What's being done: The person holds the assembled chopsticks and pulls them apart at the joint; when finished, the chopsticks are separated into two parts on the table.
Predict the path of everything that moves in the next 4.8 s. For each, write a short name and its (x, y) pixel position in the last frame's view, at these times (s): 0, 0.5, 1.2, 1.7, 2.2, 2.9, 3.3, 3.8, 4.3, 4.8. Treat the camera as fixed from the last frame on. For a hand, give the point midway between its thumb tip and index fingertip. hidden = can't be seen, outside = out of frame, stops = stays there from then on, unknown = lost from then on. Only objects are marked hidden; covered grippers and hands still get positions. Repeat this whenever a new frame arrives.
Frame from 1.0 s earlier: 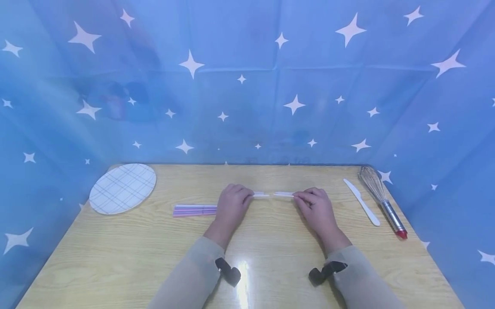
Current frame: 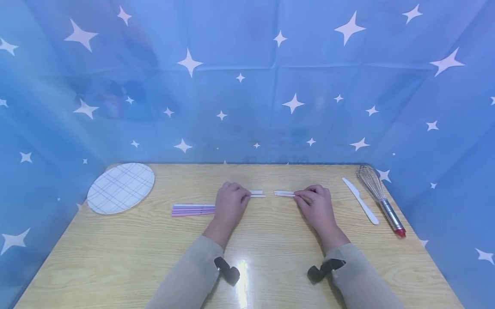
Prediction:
left hand: (256, 195) (253, 194) (254, 194) (255, 198) (251, 200) (232, 203) (221, 204) (201, 205) stops
right hand: (301, 196) (300, 196) (302, 195) (298, 195) (289, 199) (258, 206) (250, 206) (235, 207) (224, 206) (226, 206)

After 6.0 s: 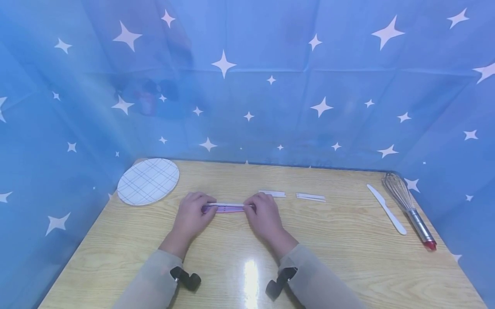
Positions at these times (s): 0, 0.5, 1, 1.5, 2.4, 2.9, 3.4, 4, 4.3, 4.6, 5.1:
white chopstick half: (214, 204) (216, 203) (218, 204) (219, 206) (225, 209) (246, 212) (261, 213) (281, 212) (291, 210) (298, 206) (296, 205)
white chopstick half: (238, 205) (240, 204) (241, 206) (242, 207) (250, 211) (268, 213) (284, 213) (303, 212) (312, 211) (319, 208) (317, 207)
left hand: (222, 205) (221, 202) (220, 203) (222, 203) (225, 206) (235, 208) (249, 208) (264, 207) (274, 206) (280, 204) (279, 203)
right hand: (250, 206) (251, 205) (250, 205) (251, 207) (257, 210) (271, 211) (287, 211) (304, 211) (314, 210) (321, 209) (319, 208)

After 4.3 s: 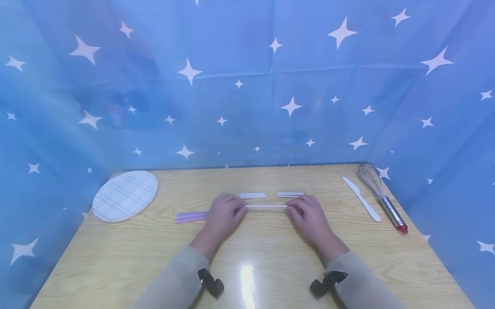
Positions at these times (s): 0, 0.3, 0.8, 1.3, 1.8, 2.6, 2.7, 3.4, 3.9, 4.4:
white chopstick half: (279, 206) (286, 203) (284, 203) (283, 201) (287, 199) (290, 198) stops
left hand: (253, 207) (259, 204) (258, 203) (257, 201) (256, 200) stops
right hand: (293, 207) (299, 205) (297, 204) (298, 203) (301, 200) (304, 199) (304, 198) (305, 197) stops

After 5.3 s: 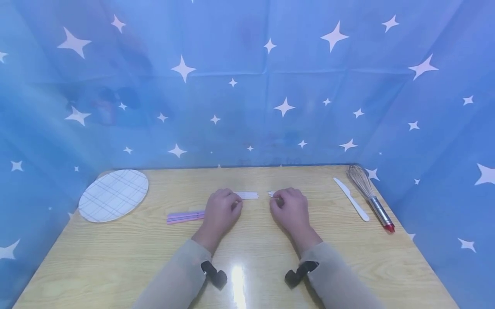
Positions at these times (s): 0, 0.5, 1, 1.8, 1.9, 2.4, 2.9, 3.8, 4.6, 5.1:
left hand: (246, 202) (238, 203) (220, 205) (196, 215) (196, 216) (196, 215) (194, 213) stops
right hand: (280, 199) (260, 202) (244, 205) (220, 210) (220, 210) (220, 211) (220, 212) (222, 214) (223, 210) (222, 209)

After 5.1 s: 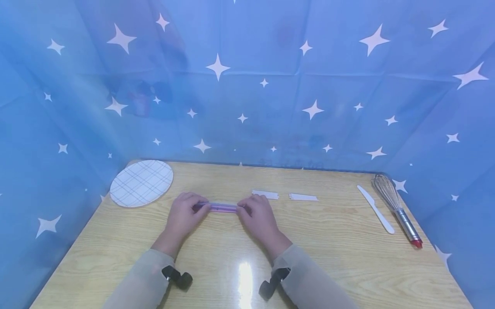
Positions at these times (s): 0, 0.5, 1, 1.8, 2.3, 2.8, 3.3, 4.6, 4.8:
blue-gray chopstick half: (210, 203) (211, 203) (214, 204) (219, 204) (232, 208) (245, 209) (259, 208) (272, 205) (270, 204)
blue-gray chopstick half: (232, 206) (234, 207) (238, 207) (244, 206) (258, 210) (271, 210) (285, 210) (298, 207) (298, 206)
left hand: (215, 205) (215, 205) (217, 203) (220, 205) (233, 209) (246, 210) (260, 210) (273, 205) (271, 204)
right hand: (243, 207) (245, 208) (249, 209) (256, 210) (271, 211) (284, 212) (298, 213) (310, 209) (311, 209)

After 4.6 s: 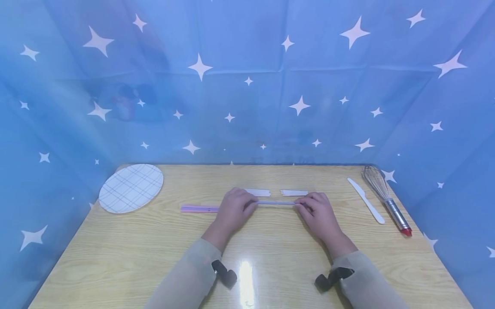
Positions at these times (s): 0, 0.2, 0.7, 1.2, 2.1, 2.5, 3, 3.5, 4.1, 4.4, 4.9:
left hand: (264, 202) (262, 201) (260, 199) (258, 198) (257, 197) (256, 196) (257, 197) (258, 198) (258, 198) (256, 198) (245, 202)
right hand: (301, 205) (302, 204) (304, 201) (308, 199) (308, 199) (308, 198) (309, 199) (306, 199) (298, 199) (286, 201) (268, 205)

